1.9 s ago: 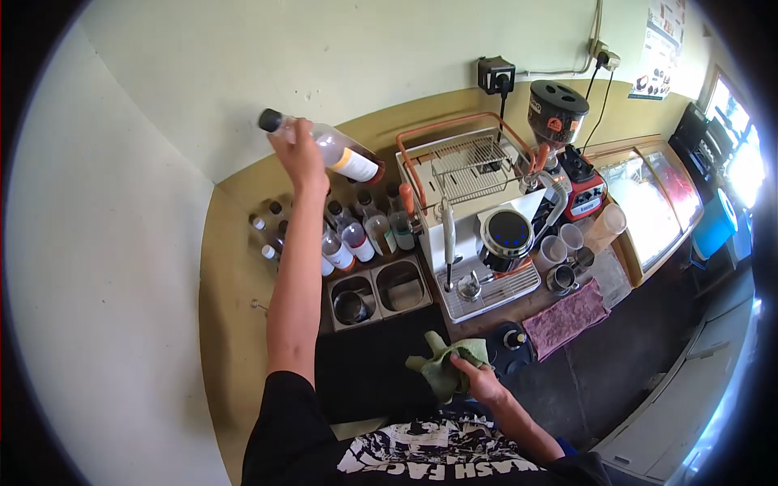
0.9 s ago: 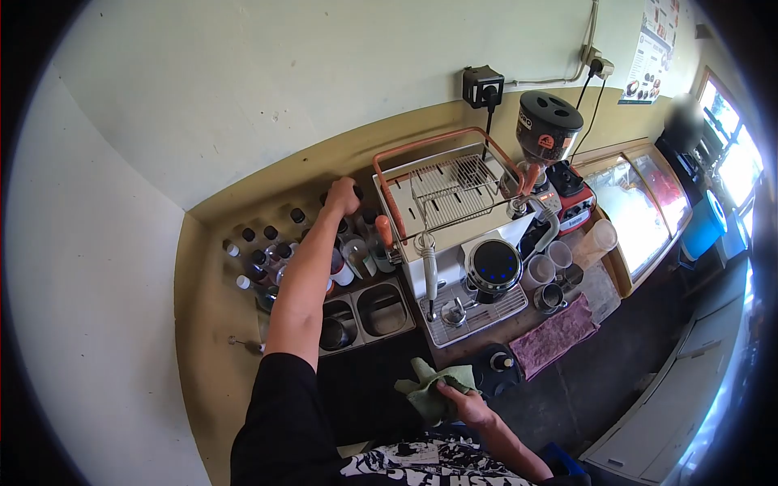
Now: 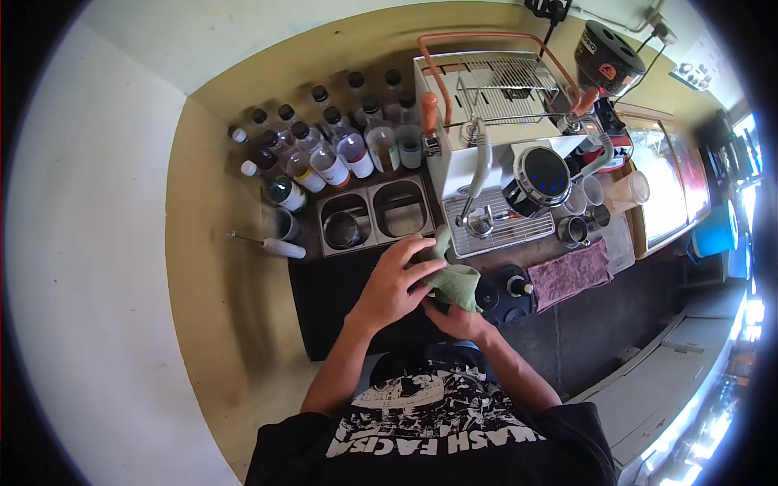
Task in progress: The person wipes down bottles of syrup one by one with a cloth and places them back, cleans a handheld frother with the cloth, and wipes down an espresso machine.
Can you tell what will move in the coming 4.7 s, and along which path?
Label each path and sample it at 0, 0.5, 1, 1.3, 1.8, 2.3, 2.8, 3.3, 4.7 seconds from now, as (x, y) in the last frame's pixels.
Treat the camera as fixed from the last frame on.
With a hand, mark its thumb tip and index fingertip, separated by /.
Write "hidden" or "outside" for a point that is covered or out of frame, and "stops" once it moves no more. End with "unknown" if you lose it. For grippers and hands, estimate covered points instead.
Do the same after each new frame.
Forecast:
green cloth: (450, 279) (473, 284) (475, 304) (469, 315) (481, 332) (478, 331) (499, 269) (421, 333) (406, 336)
black-capped bottle of dark syrup: (360, 97) (360, 97) (360, 97) (360, 97) (348, 99) (341, 63) (233, 178) (333, 327) (333, 353)
left hand: (429, 287)/(444, 264) (458, 356)/(481, 335) (445, 340)/(451, 313) (360, 181)/(357, 172) (362, 88)/(347, 69) (352, 43)/(323, 30) (258, 93)/(210, 40) (302, 227)/(295, 167) (374, 319)/(376, 293)
right hand: (429, 303)/(427, 280) (446, 301)/(443, 283) (455, 306)/(451, 289) (451, 300)/(447, 283) (460, 292)/(459, 281) (467, 287)/(467, 277) (438, 266)/(439, 247) (408, 331)/(398, 290) (378, 356)/(385, 307)

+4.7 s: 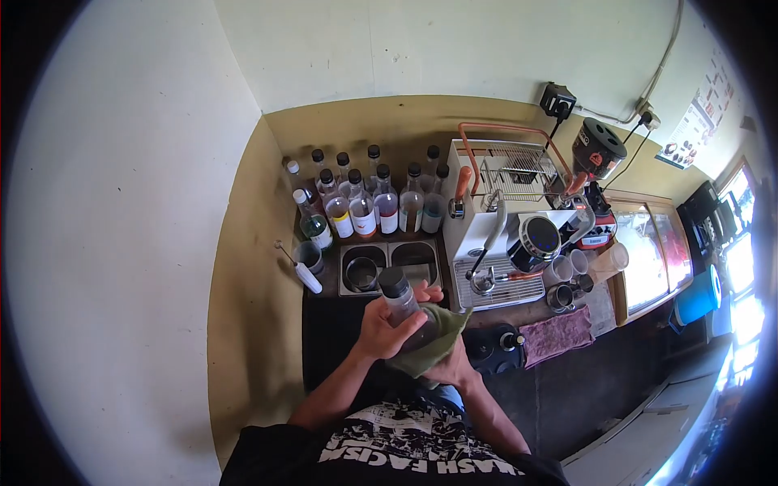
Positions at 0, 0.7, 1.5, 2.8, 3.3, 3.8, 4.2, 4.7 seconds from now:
green cloth: (435, 340) (433, 362) (425, 357) (428, 349) (437, 344) (464, 344) (414, 343) (423, 337)
black-capped bottle of dark syrup: (407, 313) (394, 331) (402, 321) (401, 330) (409, 330) (413, 341) (397, 363) (367, 349)
left hand: (420, 314)/(424, 294) (403, 330)/(413, 310) (411, 326)/(416, 311) (417, 333)/(426, 313) (425, 335)/(431, 306) (427, 344)/(433, 315) (418, 356)/(434, 333) (416, 361)/(427, 341)
right hand: (408, 358)/(421, 315) (416, 358)/(414, 326) (410, 362)/(416, 325) (410, 358)/(413, 321) (400, 371)/(412, 322) (460, 344)/(451, 311) (430, 344)/(424, 326) (438, 302)/(419, 309)

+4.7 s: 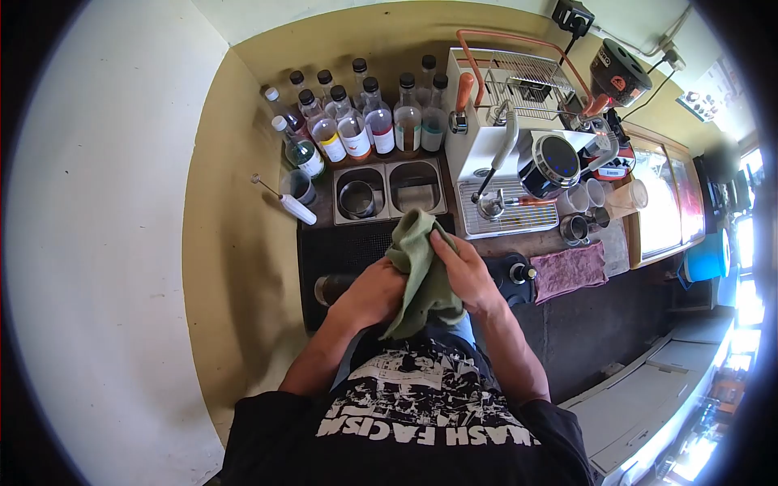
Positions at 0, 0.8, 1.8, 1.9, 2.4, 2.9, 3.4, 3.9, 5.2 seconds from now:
green cloth: (421, 275) (410, 279) (426, 261) (432, 264) (471, 286) (477, 298) (488, 295) (488, 276) (446, 259)
black-capped bottle of dark syrup: (359, 288) (401, 310) (402, 309) (395, 306) (352, 107) (404, 44) (398, 77) stops
left hand: (414, 301)/(426, 278) (418, 307)/(424, 275) (424, 311)/(422, 288) (421, 311)/(417, 291) (352, 96)/(336, 75) (414, 22)/(387, 21) (409, 67)/(395, 53) (437, 68)/(424, 58) (467, 323)/(470, 311)
right hand: (437, 232)/(416, 241) (430, 287)/(424, 260) (444, 247)/(433, 257) (460, 232)/(435, 239) (501, 251)/(468, 256) (502, 274)/(472, 278) (513, 273)/(484, 275) (514, 258)/(480, 249) (430, 255)/(423, 244)

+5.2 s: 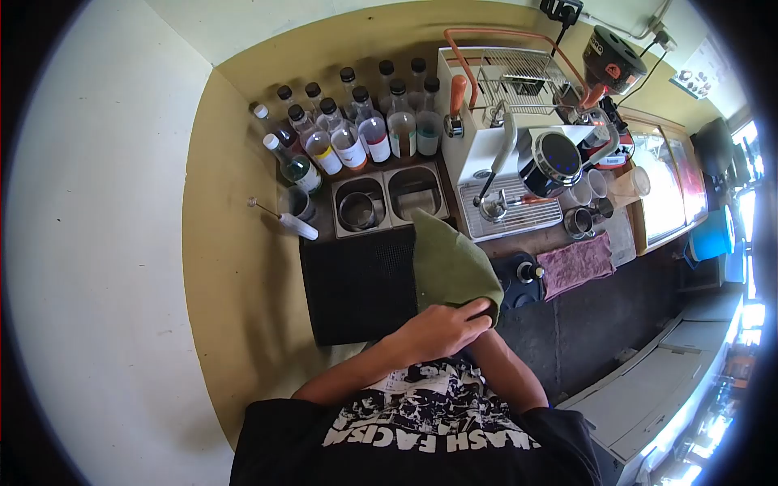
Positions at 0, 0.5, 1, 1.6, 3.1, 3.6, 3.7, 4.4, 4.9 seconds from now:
green cloth: (452, 270) (437, 274) (464, 292) (485, 305) (430, 287) (424, 336) (425, 346) (458, 321) (445, 356)
syrup bottle with green and white label: (350, 87) (350, 87) (350, 87) (343, 85) (375, 223) (400, 284) (410, 278) (416, 302) (433, 323)
left hand: (477, 333)/(480, 322) (486, 361)/(478, 349) (357, 100)/(344, 84) (354, 79)/(335, 63) (390, 170)/(403, 169) (435, 301)/(459, 286) (435, 317)/(471, 295) (430, 288)/(424, 258) (476, 333)/(490, 302)
right hand: (435, 266)/(427, 254) (435, 268)/(424, 257) (462, 280)/(452, 270) (481, 294)/(471, 287) (399, 305)/(412, 217) (417, 325)/(403, 251) (416, 315)/(394, 258) (422, 330)/(439, 269) (437, 367)/(427, 298)

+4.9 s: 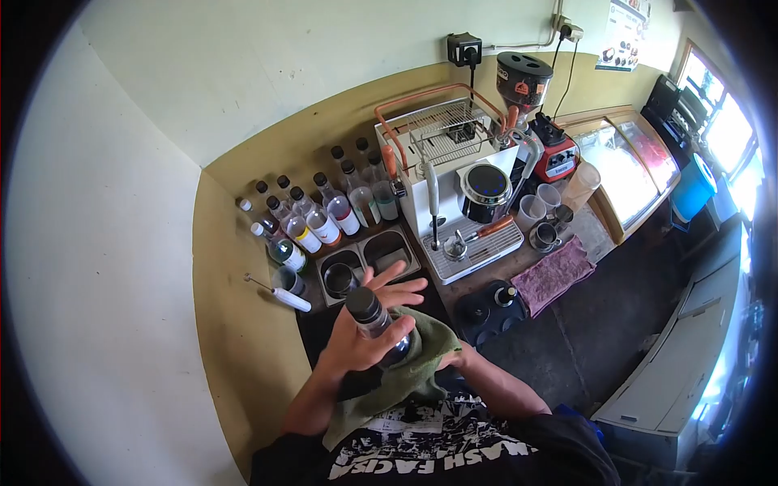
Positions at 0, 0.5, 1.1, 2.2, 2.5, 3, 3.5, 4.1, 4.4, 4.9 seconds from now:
green cloth: (411, 364) (418, 362) (410, 362) (414, 350) (410, 364) (417, 360) (410, 357) (411, 326) (440, 295) (354, 308)
syrup bottle with green and white label: (383, 330) (391, 348) (389, 345) (375, 346) (380, 348) (347, 336) (357, 322) (330, 294) (324, 306) (349, 343)
left hand: (412, 327)/(418, 302) (420, 351)/(425, 317) (405, 352)/(412, 319) (391, 345)/(388, 326) (407, 346)/(407, 337) (308, 327)/(308, 325) (334, 292)/(338, 297) (277, 250)/(284, 261) (274, 269)/(280, 277) (373, 310)/(375, 290)
right hand: (404, 374)/(386, 321) (398, 364)/(388, 335) (396, 361)/(394, 337) (388, 356)/(381, 322) (393, 365)/(380, 344) (404, 370)/(392, 347) (412, 344)/(382, 327) (391, 346)/(386, 296) (443, 268)/(420, 266) (363, 311)/(352, 290)

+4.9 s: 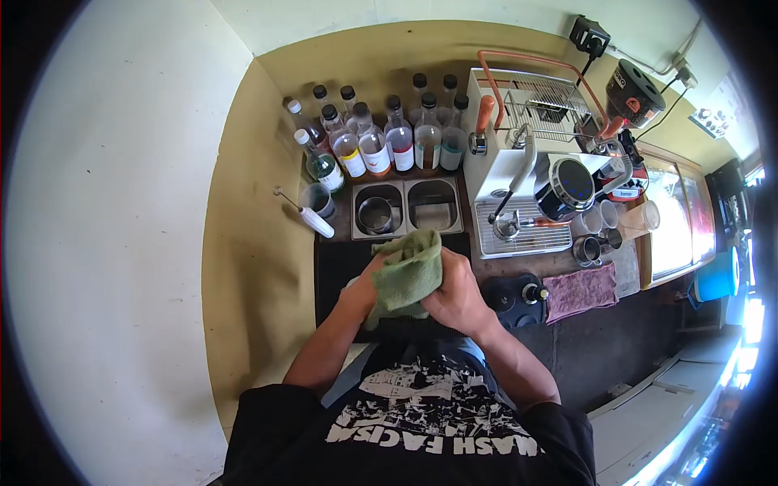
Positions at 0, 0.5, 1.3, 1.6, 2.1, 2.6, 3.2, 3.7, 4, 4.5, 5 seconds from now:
green cloth: (406, 275) (440, 241) (460, 259) (471, 263) (475, 301) (484, 302) (477, 300) (476, 289) (483, 271) (462, 269) (445, 259)
syrup bottle with green and white label: (379, 304) (388, 297) (413, 300) (384, 279) (352, 64) (398, 61) (391, 95) stops
left hand: (419, 276)/(427, 252) (446, 315)/(457, 290) (436, 304)/(432, 300) (413, 272)/(399, 275) outside/(331, 6) (397, 25)/(383, 19) (400, 98)/(391, 80) (421, 76)/(413, 66) (477, 266)/(482, 240) (451, 287)/(468, 269) (440, 350)/(463, 326)
right hand: (417, 281)/(411, 252) (461, 199)/(439, 196) (472, 224)/(451, 220) (507, 236)/(477, 224) (509, 280)/(482, 271) (514, 289)/(491, 280) (506, 285)/(481, 278) (501, 278)/(477, 268) (481, 275)/(464, 267) (448, 282)/(451, 265) (434, 269)/(436, 243)

